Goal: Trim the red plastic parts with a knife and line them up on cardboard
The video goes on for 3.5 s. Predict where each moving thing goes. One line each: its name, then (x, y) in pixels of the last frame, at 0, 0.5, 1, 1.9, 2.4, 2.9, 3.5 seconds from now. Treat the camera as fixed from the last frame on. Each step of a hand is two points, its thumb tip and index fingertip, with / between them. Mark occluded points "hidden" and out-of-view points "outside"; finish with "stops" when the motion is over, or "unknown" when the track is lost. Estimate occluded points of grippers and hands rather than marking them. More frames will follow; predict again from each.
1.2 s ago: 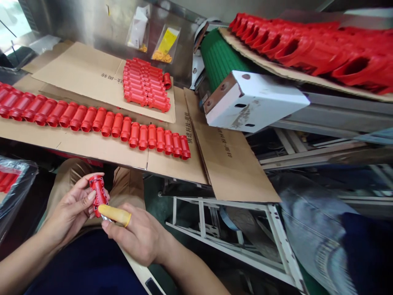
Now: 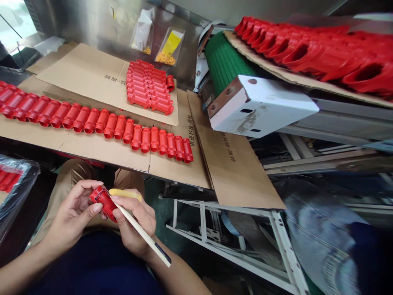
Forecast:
red plastic cylindrical part: (105, 202) (106, 204) (106, 211) (99, 205) (105, 207) (103, 207) (102, 207)
cream utility knife: (142, 233) (145, 232) (159, 222) (157, 217) (148, 208) (157, 223) (155, 195)
left hand: (105, 200)/(102, 186) (107, 202)/(102, 188) (104, 202)/(105, 186) (99, 199)/(99, 182) (101, 207)/(111, 192) (101, 197)/(103, 180) (104, 191)/(117, 195)
right hand: (116, 211)/(111, 199) (117, 209)/(112, 200) (127, 208)/(121, 201) (127, 204)/(121, 205) (114, 198)/(109, 202) (118, 218)/(121, 225) (116, 198)/(123, 203)

